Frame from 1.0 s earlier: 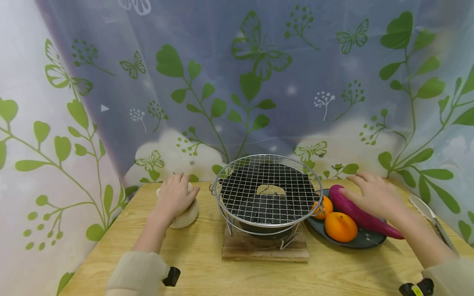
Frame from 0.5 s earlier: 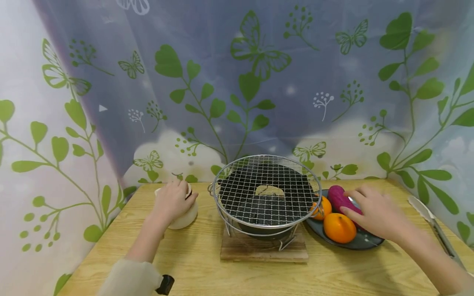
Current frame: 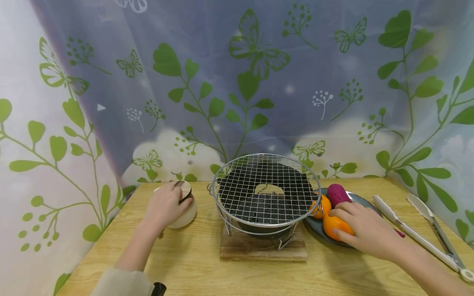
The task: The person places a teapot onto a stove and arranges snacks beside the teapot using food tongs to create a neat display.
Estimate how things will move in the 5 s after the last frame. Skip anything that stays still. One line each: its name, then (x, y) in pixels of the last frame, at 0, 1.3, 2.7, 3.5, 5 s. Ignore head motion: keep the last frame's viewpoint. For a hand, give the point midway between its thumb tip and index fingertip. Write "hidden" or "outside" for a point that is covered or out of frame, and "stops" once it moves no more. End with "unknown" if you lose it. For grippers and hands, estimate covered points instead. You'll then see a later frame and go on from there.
left hand: (188, 199) (172, 208) (165, 226) stops
right hand: (325, 220) (297, 252) (293, 256) stops

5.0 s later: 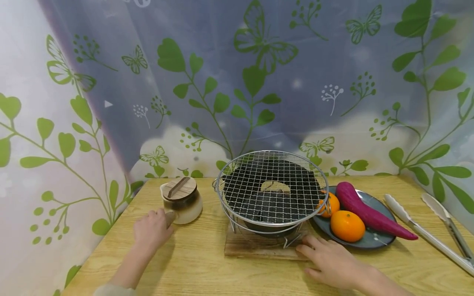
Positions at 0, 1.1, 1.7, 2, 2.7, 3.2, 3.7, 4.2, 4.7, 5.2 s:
brown and cream teapot with wooden lid: (184, 201) (184, 201) (184, 201) (183, 201) (180, 201) (173, 194) (178, 181) (178, 165) (184, 154) (196, 144)
left hand: (169, 220) (168, 221) (168, 219) (168, 219) (164, 220) (157, 213) (157, 198) (157, 185) (163, 178) (172, 168)

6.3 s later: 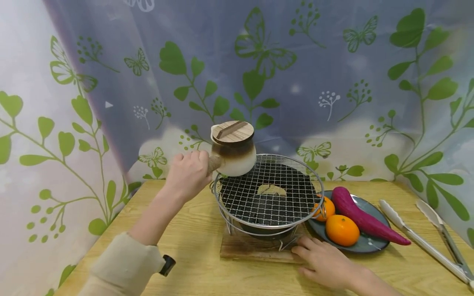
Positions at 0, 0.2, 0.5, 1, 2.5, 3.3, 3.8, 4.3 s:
brown and cream teapot with wooden lid: (234, 149) (238, 151) (241, 152) stops
left hand: (207, 167) (210, 167) (215, 166) (217, 165) (218, 164) (223, 168) (226, 168) (232, 182)

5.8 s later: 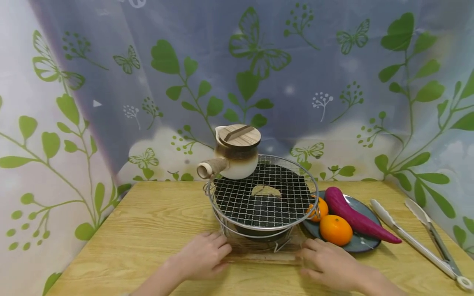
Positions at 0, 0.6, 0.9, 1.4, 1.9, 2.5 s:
right hand: (295, 258) (317, 243) (331, 235) (347, 218) (369, 208) (394, 211)

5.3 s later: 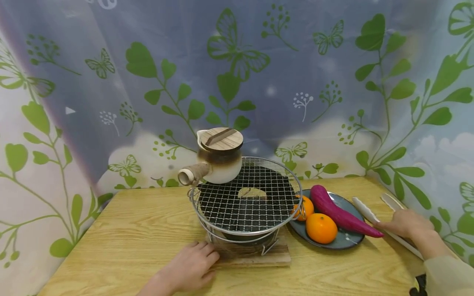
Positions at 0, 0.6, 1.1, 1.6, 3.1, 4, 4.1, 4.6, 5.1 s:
white-tipped metal food tongs: hidden (399, 231) (404, 222) (404, 214) (384, 224) (376, 238) stops

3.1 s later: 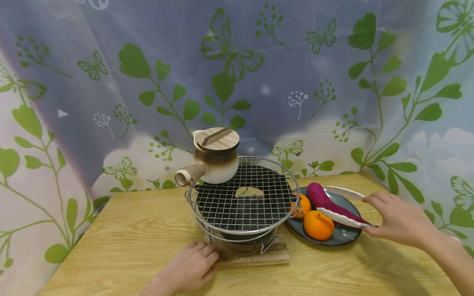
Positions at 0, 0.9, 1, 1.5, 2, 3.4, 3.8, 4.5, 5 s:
white-tipped metal food tongs: (379, 219) (372, 233) (372, 235) (373, 235) (373, 236) (390, 210) (382, 201) (337, 197) (306, 197)
orange: (318, 225) (318, 225) (318, 225) (318, 225) (319, 224) (330, 195) (320, 185) (278, 187) (248, 194)
right hand: (356, 212) (350, 230) (349, 231) (348, 233) (349, 234) (369, 209) (364, 200) (320, 197) (292, 197)

